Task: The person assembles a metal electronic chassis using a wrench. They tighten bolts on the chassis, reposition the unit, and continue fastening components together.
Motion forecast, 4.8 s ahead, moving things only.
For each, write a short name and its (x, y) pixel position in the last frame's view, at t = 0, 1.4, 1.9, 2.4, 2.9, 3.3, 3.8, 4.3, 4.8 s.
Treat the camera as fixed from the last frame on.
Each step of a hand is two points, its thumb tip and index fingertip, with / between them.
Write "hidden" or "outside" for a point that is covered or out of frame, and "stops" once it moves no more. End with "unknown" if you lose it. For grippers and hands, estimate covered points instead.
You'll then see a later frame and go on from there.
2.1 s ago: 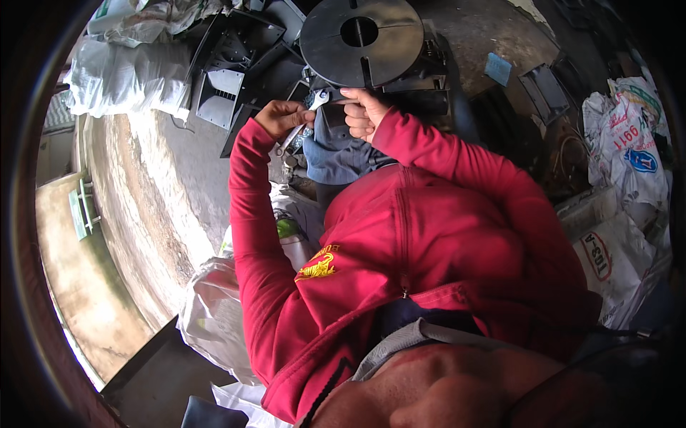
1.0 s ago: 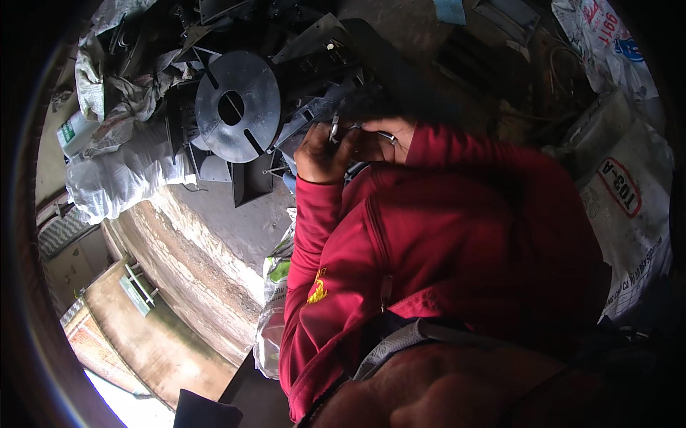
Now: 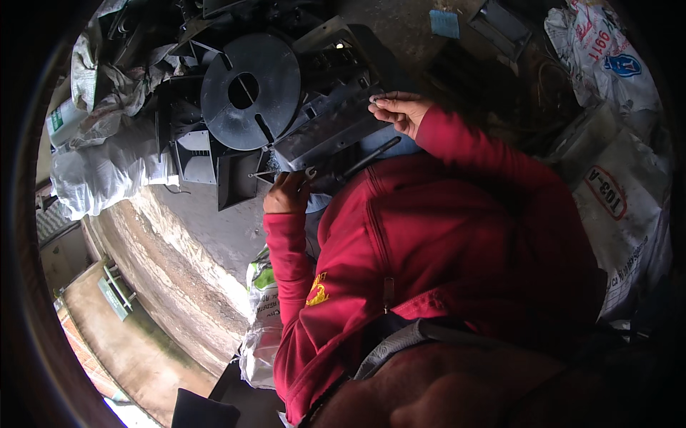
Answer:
silver open-end wrench: (300, 180) (333, 138) (353, 109) (367, 106) (359, 109) (336, 150) hidden hidden hidden
small silver bolt: (375, 98) hidden hidden hidden hidden (342, 93) (350, 90) stops
left hand: (306, 182)/(302, 174) (338, 137)/(333, 121) (348, 106)/(353, 84) (354, 97)/(363, 82) (351, 100)/(352, 78) (342, 164)/(341, 142) (332, 116)/(338, 70) (332, 115)/(351, 74) (335, 116)/(351, 76)
right hand: (379, 101)/(373, 100) (373, 73)/(375, 90) (370, 81)/(378, 101) (367, 81)/(367, 95) (352, 86)/(356, 96) (348, 89)/(351, 96) (357, 86)/(359, 95) stops

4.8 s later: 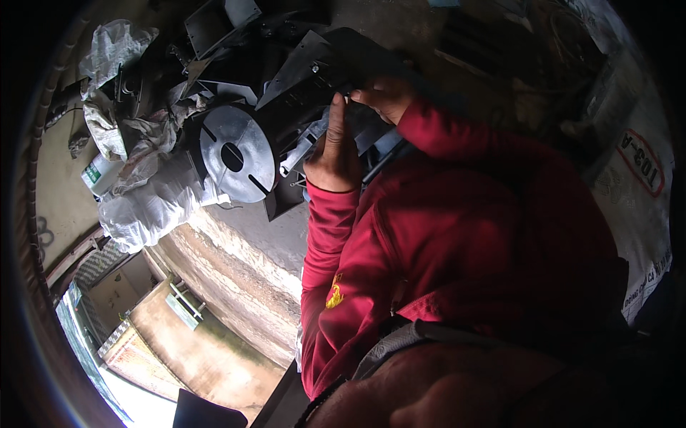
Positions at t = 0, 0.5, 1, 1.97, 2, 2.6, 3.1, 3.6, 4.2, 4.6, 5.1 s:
black metal chassis with round slotted disc: (284, 116) (282, 114) (282, 113) (282, 119) (282, 119) (282, 120) (283, 125) (288, 128) (289, 127) (291, 130) (290, 124)
left hand: (335, 129)/(331, 93) (345, 112)/(313, 86) (350, 108)/(336, 89) (349, 114)/(343, 92) (348, 113)/(343, 92) (349, 107)/(334, 99) (346, 116)/(339, 99) (351, 113)/(335, 106) (348, 120)/(339, 102) (348, 116)/(338, 99) (352, 113)/(339, 99)
right hand: (348, 87)/(356, 96) (352, 87)/(359, 98) (352, 89)/(358, 98) (355, 91)/(349, 98) (355, 91)/(349, 97) (353, 91)/(350, 105) (357, 92)/(351, 106) (360, 93)/(355, 102) (360, 95)/(361, 104) (383, 122)/(362, 105) (370, 108)/(359, 103)

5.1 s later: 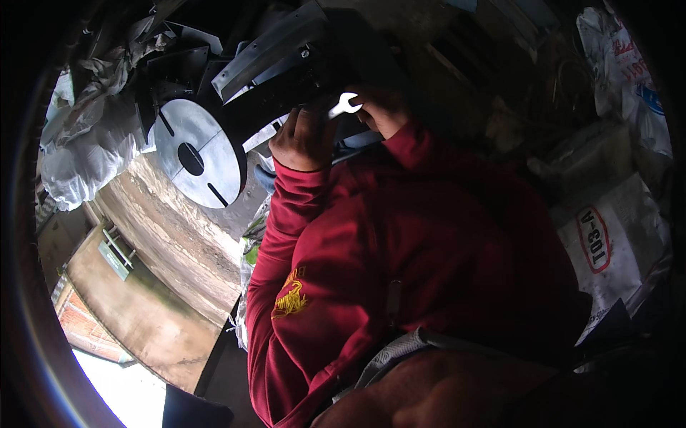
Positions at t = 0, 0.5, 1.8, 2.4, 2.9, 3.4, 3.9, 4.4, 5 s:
black metal chassis with round slotted disc: (260, 110) (262, 99) (283, 83) (284, 79) (285, 79) (286, 83) (286, 86) (290, 86) (279, 87)
silver open-end wrench: (336, 110) (328, 102) (348, 101) (346, 102) (346, 108) (343, 114) (342, 119) (340, 122) (313, 155)
left hand: (333, 114)/(325, 97) (330, 107)/(323, 92) (334, 110)/(334, 89) (335, 107)/(339, 83) (338, 110)/(341, 85) (338, 108)/(342, 85) (338, 108)/(340, 86) (344, 101)/(335, 89) (335, 147)/(325, 132)
right hand: (352, 109)/(341, 99) (352, 86)/(345, 95) (362, 85)/(354, 88) (363, 78)/(362, 86) (362, 75)/(375, 87) (363, 72)/(382, 85) (359, 71)/(383, 90) (360, 67)/(387, 83) (373, 81)/(350, 105)

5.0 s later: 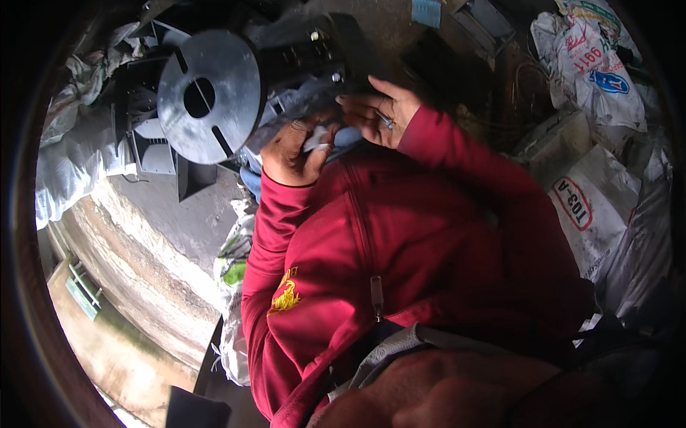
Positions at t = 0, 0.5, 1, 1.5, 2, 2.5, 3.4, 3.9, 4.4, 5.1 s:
black metal chassis with round slotted disc: (273, 80) (273, 80) (273, 80) (274, 80) (266, 85) (271, 84) (275, 81) (268, 95) (269, 84) (268, 88)
silver open-end wrench: (315, 140) (350, 164) (335, 155) (265, 134) (281, 131) (269, 163) (288, 156) (298, 153) hidden hidden
slim black hand tool: hidden hidden hidden (328, 166) (328, 166) (328, 166) (328, 166) (328, 166) (320, 161) (272, 124)
small silver bolt: (386, 121) hidden hidden hidden hidden (282, 105) stops
left hand: (335, 134)/(329, 116) (344, 163)/(340, 144) (328, 160)/(322, 139) (273, 119)/(260, 114) (277, 121)/(272, 107) (289, 165)/(296, 151) (267, 150)/(252, 125) (288, 171)/(285, 150) (321, 172)/(315, 161) (273, 153)/(260, 129)
right hand: (369, 76)/(345, 99) (320, 104)/(294, 142) (313, 119)/(303, 145) (308, 113)/(301, 114) (297, 111)/(283, 95) (284, 107)/(285, 100) (287, 105)/(285, 95) (282, 104)/(286, 94) (283, 105)/(284, 97) (286, 109)/(289, 95)

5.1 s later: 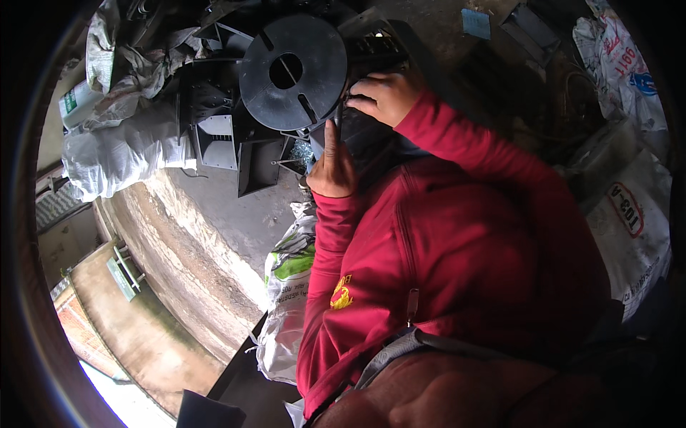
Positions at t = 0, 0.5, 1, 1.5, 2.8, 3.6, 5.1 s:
black metal chassis with round slotted disc: (332, 86) (335, 78) (332, 85) (329, 86) (329, 88) (348, 94) (343, 89)
slim black hand tool: (338, 116) (331, 125) (323, 144) (328, 121) (311, 143) (394, 153) hidden
left hand: (338, 148)/(326, 122) (329, 155)/(313, 130) (330, 156)/(320, 132) (324, 154)/(309, 130) (326, 152)/(313, 127) (290, 173)/(286, 171) (253, 232)/(240, 204)
right hand: (351, 104)/(353, 92) (400, 81)/(363, 28) (401, 89)/(367, 28) (401, 92)/(366, 32) (403, 91)/(367, 28) (430, 71)/(428, 88) (329, 118)/(316, 137)

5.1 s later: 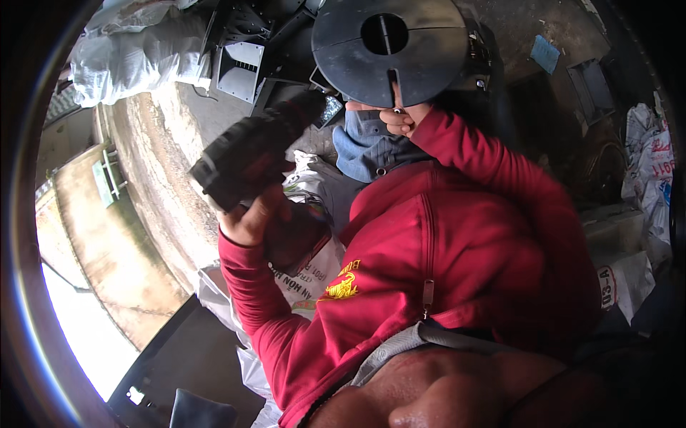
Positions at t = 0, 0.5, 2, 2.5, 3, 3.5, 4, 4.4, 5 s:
black metal chassis with round slotted disc: (407, 64) (386, 62) (423, 65) (426, 102) (421, 112) (406, 127) (423, 77) (417, 75) (398, 86)
black cordless drill: (252, 166) (270, 146) (227, 124) (259, 97) (270, 83) (275, 64) outside outside (395, 5)
left hand: (265, 185)/(256, 148) (291, 165)/(289, 130) (237, 155)/(246, 132) (264, 109)/(276, 79) (272, 91)/(286, 60) (278, 77)/(294, 47) (333, 22)/(360, 0) (351, 20)/(381, 2) (367, 18)/(400, 2)
right hand: (380, 87)/(358, 100) (368, 84)/(356, 102) (434, 3)/(418, 10) (359, 55)/(344, 57) (362, 59)/(341, 57) (353, 62)/(334, 60) (464, 29)/(449, 29) (456, 29)/(444, 32) (446, 22)/(433, 26)

